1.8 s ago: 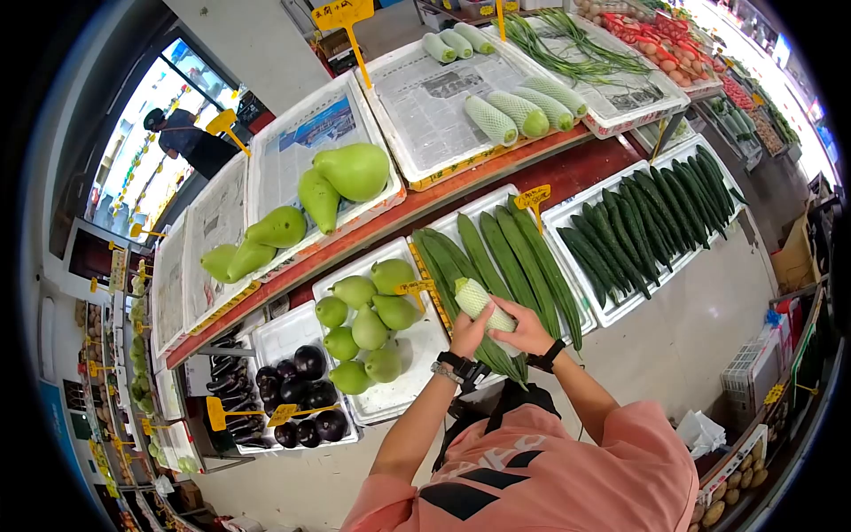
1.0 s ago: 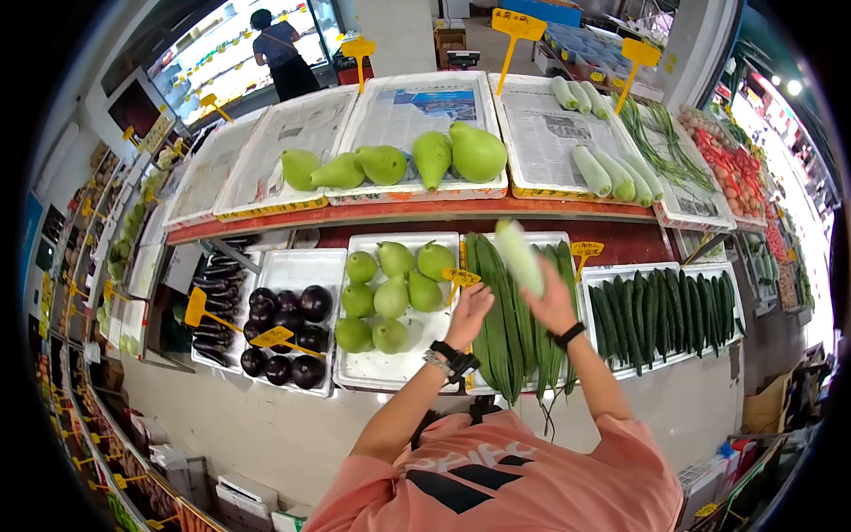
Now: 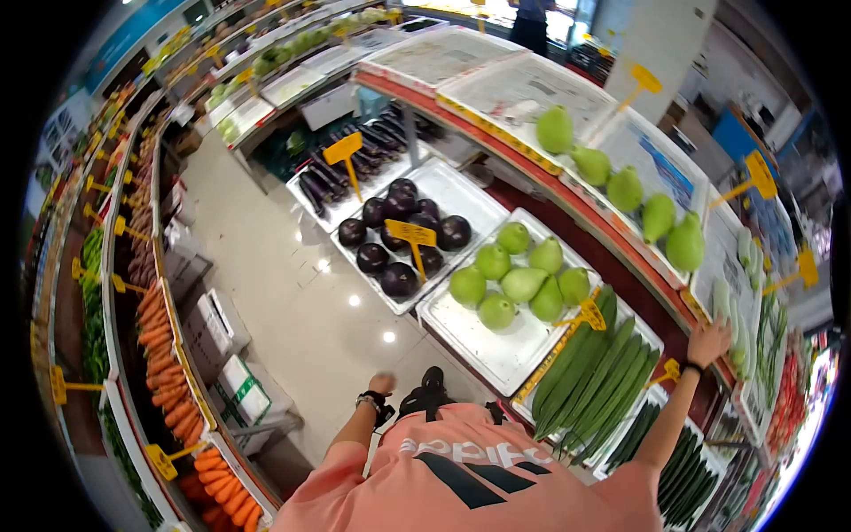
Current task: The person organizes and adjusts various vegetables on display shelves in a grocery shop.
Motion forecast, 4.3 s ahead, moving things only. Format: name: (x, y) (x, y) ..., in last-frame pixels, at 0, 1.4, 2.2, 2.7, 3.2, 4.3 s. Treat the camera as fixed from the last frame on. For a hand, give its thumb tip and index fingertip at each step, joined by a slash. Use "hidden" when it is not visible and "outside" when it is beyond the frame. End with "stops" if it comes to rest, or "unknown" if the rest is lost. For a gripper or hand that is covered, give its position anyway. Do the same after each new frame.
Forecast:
left hand: (392, 375)/(394, 379) (448, 435)/(445, 430) outside outside outside (738, 485)/(735, 484)
right hand: (707, 320)/(723, 311) outside outside outside outside (738, 507)/(743, 506)

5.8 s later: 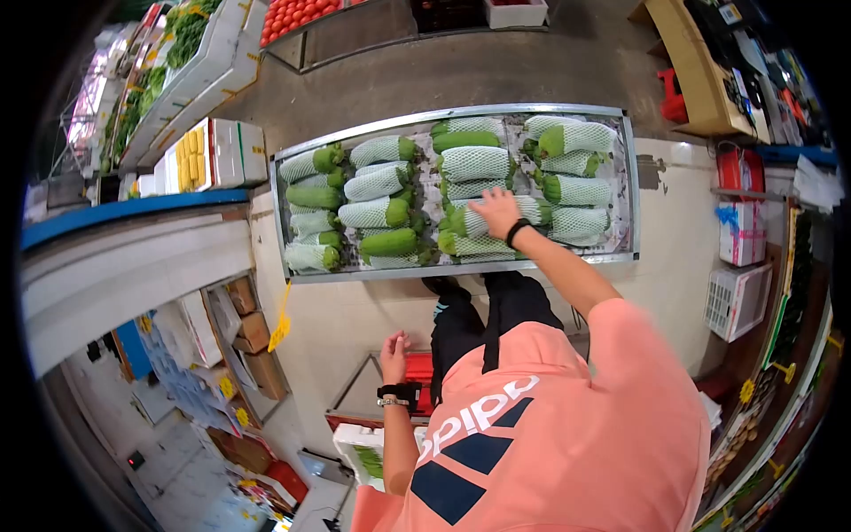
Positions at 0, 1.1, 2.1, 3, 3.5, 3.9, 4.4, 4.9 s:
left hand: (399, 338)/(401, 332) (407, 339)/(409, 335) (407, 343)/(407, 342) (272, 440)/(271, 434) (257, 439)/(258, 434) (255, 451)/(256, 450) (296, 484)/(299, 482) (326, 518)/(328, 516)
right hand: (490, 223)/(473, 203) (580, 145)/(569, 122) (581, 216)/(580, 191) (328, 449)/(322, 444) (277, 441)/(279, 439) (233, 423)/(234, 422) (246, 451)/(247, 449) (272, 484)/(273, 483)

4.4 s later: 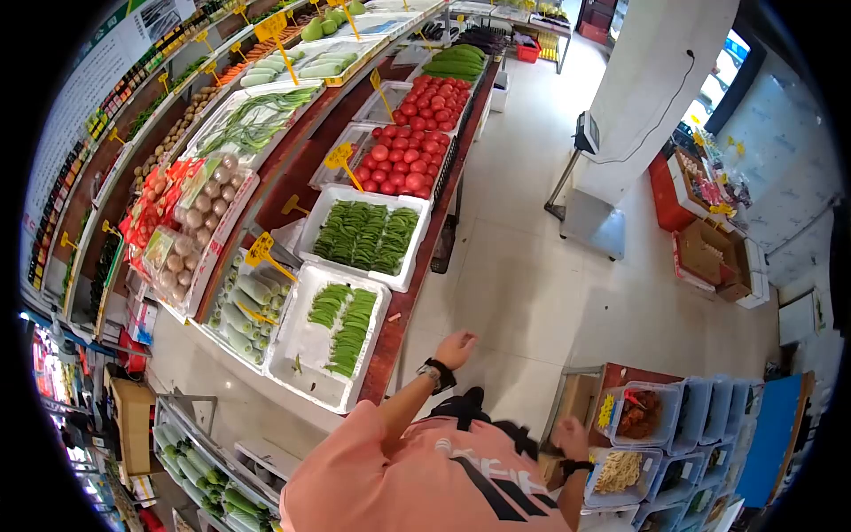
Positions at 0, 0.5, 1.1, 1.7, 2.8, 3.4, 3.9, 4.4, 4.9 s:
left hand: (475, 338)/(474, 336) (504, 201)/(505, 202) (427, 152)/(409, 152) (419, 149)/(403, 150) (395, 118)/(380, 115) (401, 122)/(381, 118) (408, 119)/(396, 117) (408, 140)/(395, 135) (417, 110)/(402, 106)
right hand: (560, 424)/(563, 419) (607, 289)/(606, 288) (541, 136)/(539, 136) (515, 104)/(513, 106) (529, 107)/(528, 109) (534, 112)/(534, 113) stops

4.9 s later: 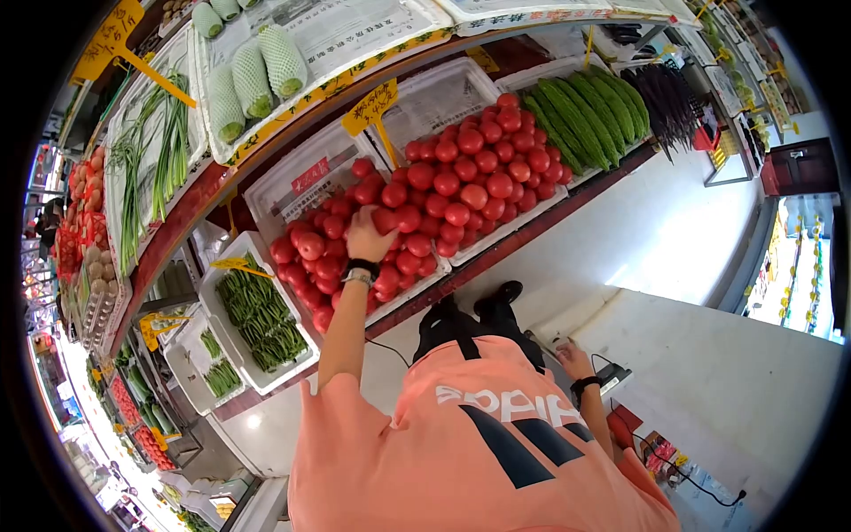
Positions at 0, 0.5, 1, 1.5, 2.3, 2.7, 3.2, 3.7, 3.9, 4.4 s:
red tomato: (363, 168) (363, 168) (363, 168) (363, 168) (363, 168) (365, 163) (369, 156) (440, 199) hidden hidden
left hand: (396, 230)/(376, 207) (428, 203)/(413, 179) (468, 222)/(451, 199) (440, 234)/(425, 214) (375, 168)/(347, 165) (370, 164)/(353, 162) (380, 159)/(358, 147) (458, 215)/(446, 195) (469, 212)/(453, 192) (501, 231)/(486, 216)
right hand: (558, 354)/(560, 349) (564, 365)/(565, 362) (556, 364)/(558, 360) (557, 370)/(557, 366) (560, 392)/(562, 389) (562, 396)/(562, 394) (567, 376)/(567, 375) (577, 294)/(575, 291) (597, 280)/(595, 278) (619, 250)/(618, 249)

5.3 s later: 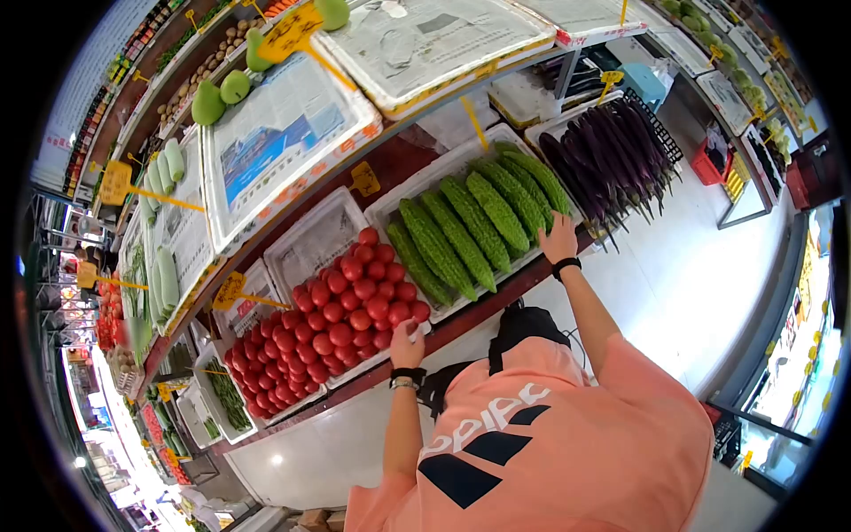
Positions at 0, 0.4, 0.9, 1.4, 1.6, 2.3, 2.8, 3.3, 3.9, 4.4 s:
curved bitter gourd: (537, 177) (538, 174) (535, 173) (533, 172) (536, 174) (593, 173) (557, 26) (516, 14) (525, 24) (525, 24)
bumpy green bitter gourd: (436, 246) (436, 246) (436, 246) (436, 246) (436, 246) (436, 246) (428, 241) (426, 239) (421, 243) (421, 255)
left hand: (421, 330)/(413, 322) (462, 288)/(444, 296) (471, 291)/(455, 293) (448, 337)/(443, 335) (436, 346)/(432, 344) (456, 284)/(436, 285) (460, 268)/(437, 277) (460, 269)/(437, 280) (428, 255)/(446, 257) (446, 283)/(448, 284)
right hand: (542, 229)/(554, 212) (555, 205)/(565, 198) (551, 193)/(563, 182) (529, 191)/(538, 186) (534, 189)/(539, 189) (634, 204)/(620, 205) (588, 48)/(578, 56) (530, 36)/(544, 25) (565, 69)/(562, 58) (596, 182)/(590, 175)

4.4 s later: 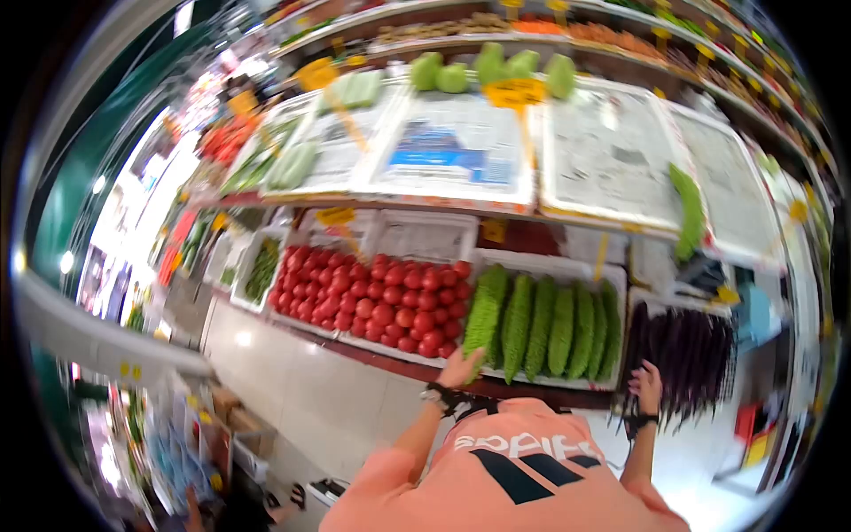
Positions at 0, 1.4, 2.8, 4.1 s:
bumpy green bitter gourd: (484, 317) (665, 203) stops
bumpy green bitter gourd: (582, 331) (582, 331) (591, 323) (619, 232)
left hand: (481, 350)/(482, 351) (686, 222)/(670, 245) (452, 365)/(457, 364) (484, 347)/(490, 351)
right hand: (642, 371)/(644, 362) (625, 406)/(627, 400) (584, 348)/(601, 337) (633, 279)/(636, 262)

